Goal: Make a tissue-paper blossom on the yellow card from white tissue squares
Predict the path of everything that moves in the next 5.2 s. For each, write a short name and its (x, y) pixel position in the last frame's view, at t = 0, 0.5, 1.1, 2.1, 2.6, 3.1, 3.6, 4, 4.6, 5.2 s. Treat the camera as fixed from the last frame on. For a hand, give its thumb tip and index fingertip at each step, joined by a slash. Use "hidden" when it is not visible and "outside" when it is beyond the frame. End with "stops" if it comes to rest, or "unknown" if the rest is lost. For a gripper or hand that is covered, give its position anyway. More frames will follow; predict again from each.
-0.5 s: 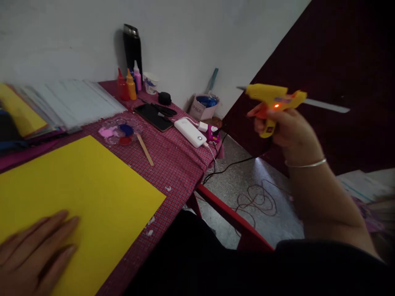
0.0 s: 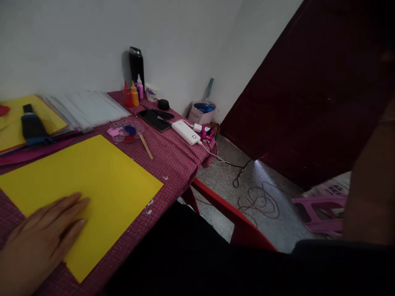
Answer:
yellow hot glue gun: (227, 67) outside (92, 148) (93, 163) (92, 162) (95, 160) (84, 157) (84, 151) (78, 153) (84, 151)

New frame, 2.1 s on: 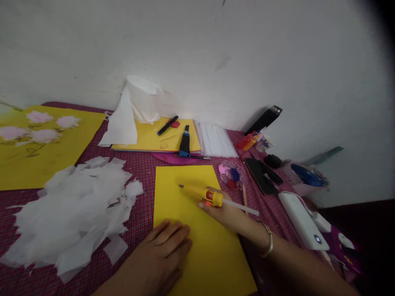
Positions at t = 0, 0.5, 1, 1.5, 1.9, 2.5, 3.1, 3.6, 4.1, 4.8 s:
yellow hot glue gun: (205, 195) (206, 194) (209, 194) (208, 189) (210, 185) (209, 186) (211, 184) (212, 185) (210, 183) (209, 186)
left hand: (176, 260)/(193, 243) (172, 258)/(193, 243) (172, 258)/(192, 244) (181, 259)/(194, 243) stops
right hand: (198, 204)/(202, 203) (198, 205)/(202, 204) (200, 204)/(207, 205) (200, 201)/(205, 200) (203, 195)/(200, 192) (199, 197)/(195, 194) (201, 196)/(200, 194) (203, 197)/(202, 193) (201, 196)/(199, 193) (200, 197)/(200, 196)

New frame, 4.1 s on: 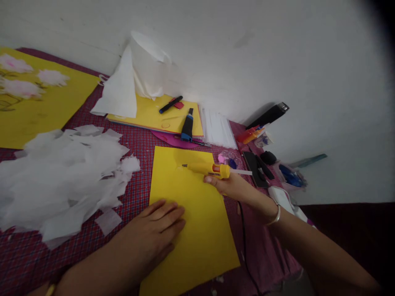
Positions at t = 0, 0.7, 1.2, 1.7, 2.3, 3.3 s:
yellow hot glue gun: (211, 169) (210, 171) (210, 176) (212, 175) (217, 171) (238, 177)
right hand: (201, 179)/(198, 177) (200, 180)/(198, 180) (201, 184)/(199, 184) (203, 183)/(201, 182) (210, 178)/(210, 183) (229, 182)/(228, 184)

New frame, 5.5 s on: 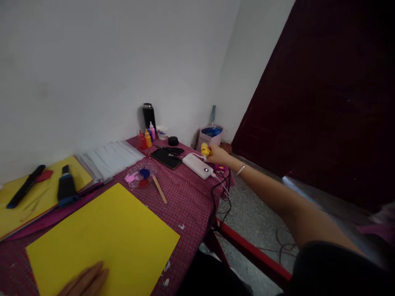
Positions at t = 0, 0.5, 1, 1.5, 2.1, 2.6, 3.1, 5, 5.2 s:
yellow hot glue gun: (206, 150) (196, 157) (197, 157) (206, 159) stops
flat wooden stick: (159, 188) (159, 188) (159, 188) (159, 188) (159, 191) (152, 197) (144, 205) (164, 171) (107, 220)
white tissue square: hidden hidden hidden hidden hidden hidden hidden (58, 267) (45, 273)
right hand: (206, 159)/(208, 152) (196, 163)/(199, 157) (199, 161)/(201, 154) (177, 162)/(179, 164) (155, 193)/(158, 188) unknown

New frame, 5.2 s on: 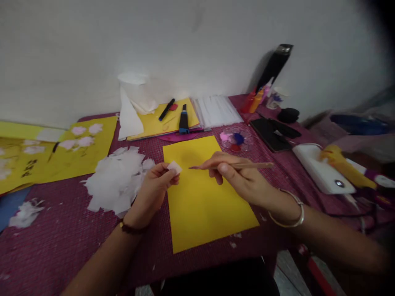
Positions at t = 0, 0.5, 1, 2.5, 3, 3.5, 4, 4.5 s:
flat wooden stick: (233, 166) (213, 179) (205, 182) (210, 167) (196, 133) (195, 137) (195, 137) (197, 134)
white tissue square: (175, 168) (181, 175) (184, 175) (193, 186) (184, 152) stops
left hand: (180, 170)/(176, 169) (185, 174)/(187, 174) (187, 177)/(188, 175) (190, 187)/(193, 181) (188, 198)/(193, 188) (187, 198)/(194, 188) (189, 197)/(194, 188) (192, 195)/(193, 184)
right hand: (219, 166)/(203, 169) (199, 182)/(188, 180) (196, 189)/(187, 181) (202, 168)/(206, 175) (185, 138)/(190, 141) (185, 145)/(187, 148) (184, 144)/(187, 148) (187, 137)/(186, 142)

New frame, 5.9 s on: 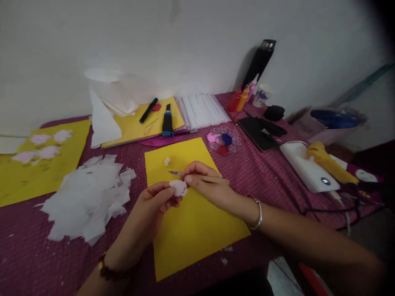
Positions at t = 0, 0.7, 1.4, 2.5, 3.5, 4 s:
flat wooden stick: (201, 177) (195, 179) (205, 190) (213, 185) (201, 172) (191, 140)
white tissue square: (178, 188) (174, 191) (171, 189) (176, 194) (176, 188) (174, 156)
left hand: (177, 188)/(175, 189) (178, 192)/(171, 194) (173, 188)/(172, 185) (178, 193)/(177, 189) (178, 193)/(182, 187) (185, 204)/(190, 189)
right hand: (183, 178)/(185, 178) (183, 183)/(187, 180) (184, 195)/(178, 196) (186, 193)/(183, 195) (188, 178)/(188, 179) (179, 141)/(183, 146)

